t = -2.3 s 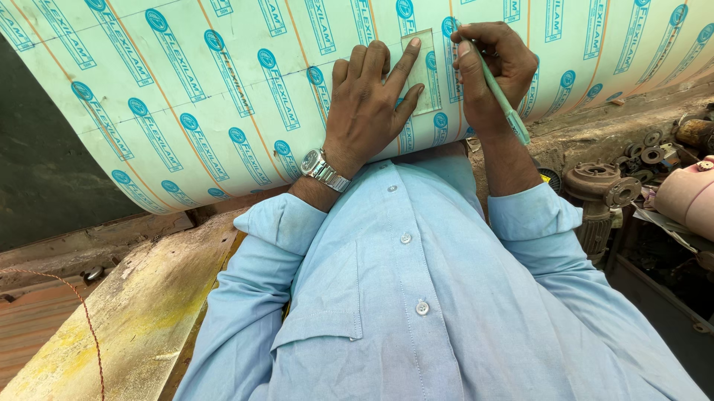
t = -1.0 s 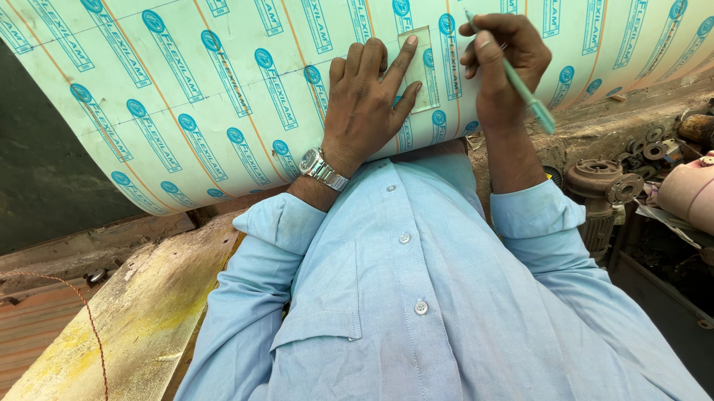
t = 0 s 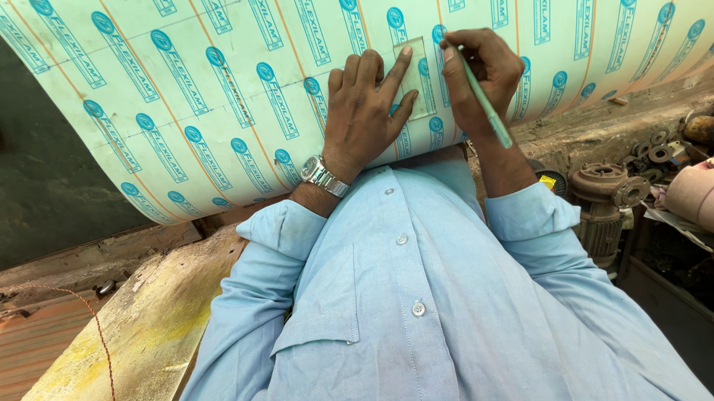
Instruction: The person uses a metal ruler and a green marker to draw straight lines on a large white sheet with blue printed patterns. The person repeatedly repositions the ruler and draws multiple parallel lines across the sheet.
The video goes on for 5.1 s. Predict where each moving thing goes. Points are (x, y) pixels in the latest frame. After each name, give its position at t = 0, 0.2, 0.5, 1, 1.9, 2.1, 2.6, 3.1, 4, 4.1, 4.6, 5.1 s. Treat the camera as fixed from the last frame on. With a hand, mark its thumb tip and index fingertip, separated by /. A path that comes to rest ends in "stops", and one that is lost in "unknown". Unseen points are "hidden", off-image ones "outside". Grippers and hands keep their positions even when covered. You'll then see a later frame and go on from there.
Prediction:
green marker pen: (479, 92) (467, 96) (468, 100) (461, 97) (461, 99) (462, 97) (465, 95) (468, 90) (471, 89) (471, 89) (471, 89) (501, 90)
right hand: (450, 48)/(448, 38) (442, 52)/(447, 41) (443, 58)/(444, 49) (434, 60)/(442, 58) (432, 61)/(440, 60) (433, 59)/(440, 58) (433, 57)/(441, 55) (435, 54)/(443, 54) (436, 53)/(444, 55) (437, 52)/(445, 55) (435, 54)/(443, 56) (460, 52)/(463, 57)

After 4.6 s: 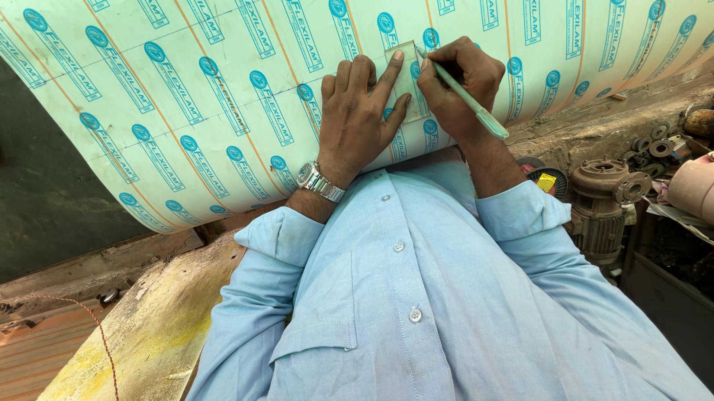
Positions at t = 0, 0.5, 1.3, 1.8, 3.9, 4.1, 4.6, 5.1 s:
green marker pen: (462, 92) (492, 93) (445, 84) (448, 99) outside (420, 27) (436, 43) (459, 24)
short metal ruler: hidden hidden outside outside (73, 175) (119, 156) (103, 148) (107, 140)
small rectangular template strip: (406, 82) (399, 89) (278, 145) (274, 167) (8, 277) stops
large white sheet with blue print: (332, 69) (332, 69) (332, 69) (332, 69) (332, 69) (332, 69) (332, 69) (307, 41)
left hand: (408, 97)/(396, 53) (400, 103)/(390, 58) (305, 143)/(288, 124) (304, 159)/(311, 135) (151, 226)/(163, 223) (188, 204)/(184, 211) (185, 196)/(184, 204) (190, 191)/(186, 197)
right hand: (425, 58)/(433, 60) (451, 55)/(454, 61) (404, 58)/(408, 63) (407, 69)/(411, 71) (400, 15)/outside (397, 15)/outside (416, 25)/outside outside

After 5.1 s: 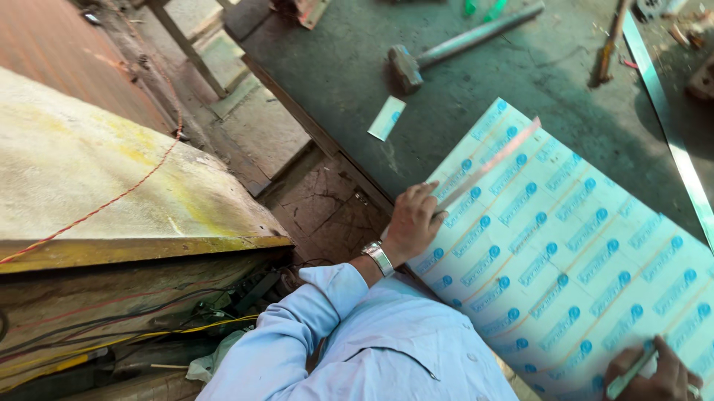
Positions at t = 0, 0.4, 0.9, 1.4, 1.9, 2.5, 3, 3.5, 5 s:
green marker pen: (631, 372) (609, 344) (575, 342) (566, 343) (555, 331) (572, 336) (564, 357) (543, 321) (576, 383)
short metal ruler: (486, 167) (487, 180) (486, 171) (407, 164) (428, 153) (446, 155) (583, 304) (536, 265) (569, 323)
large white sheet with blue print: (580, 273) (573, 262) (587, 270) (580, 274) (572, 271) (580, 265) (595, 320) stops
left hand: (446, 215)/(435, 211) (449, 220)/(438, 215) (445, 208)/(438, 205) (399, 206)/(395, 205) (406, 198)/(396, 201) (421, 211)/(407, 221) (509, 313)/(496, 311) (473, 290)/(452, 289) (533, 332)/(583, 304)
right hand: (642, 353)/(659, 341) (611, 325)/(631, 316) (581, 312)/(588, 301) (573, 310)/(578, 297) (550, 299)/(567, 288) (581, 309)/(588, 304) (572, 341)/(579, 327) (545, 309)/(556, 294) (583, 367)/(603, 358)

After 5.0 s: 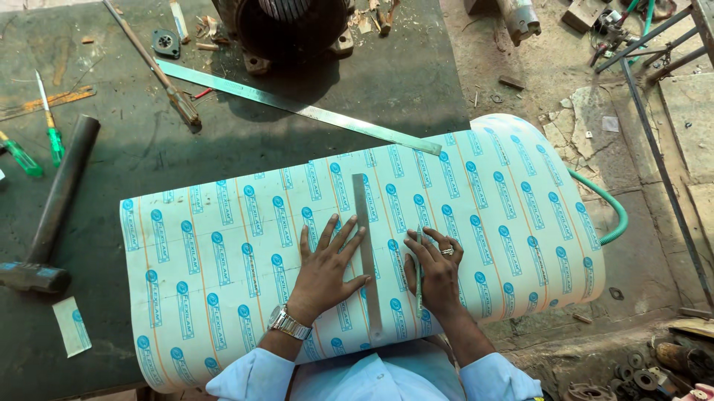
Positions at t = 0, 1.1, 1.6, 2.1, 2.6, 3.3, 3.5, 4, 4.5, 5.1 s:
green marker pen: (418, 273) (425, 283) (431, 278) (401, 299) (410, 305) (430, 288) (434, 284) (425, 294) (415, 300) (413, 303)
short metal ruler: (367, 256) (364, 236) (362, 225) (366, 228) (368, 228) (370, 240) (371, 242) stops
left hand: (370, 282)/(363, 231) (377, 272)/(358, 214) (381, 278)/(356, 209) (382, 265)/(356, 199) (382, 269)/(361, 204) (382, 273)/(362, 207) (381, 273)/(361, 208) (380, 267)/(359, 208) (378, 266)/(358, 214) (377, 266)/(359, 221)
right hand: (410, 259)/(408, 241) (413, 259)/(407, 247) (421, 258)/(423, 242) (387, 285)/(386, 264) (395, 283)/(390, 266) (414, 263)/(415, 254) (421, 259)/(420, 247) (410, 269)/(411, 257) (393, 274)/(399, 268) (390, 273)/(396, 270)

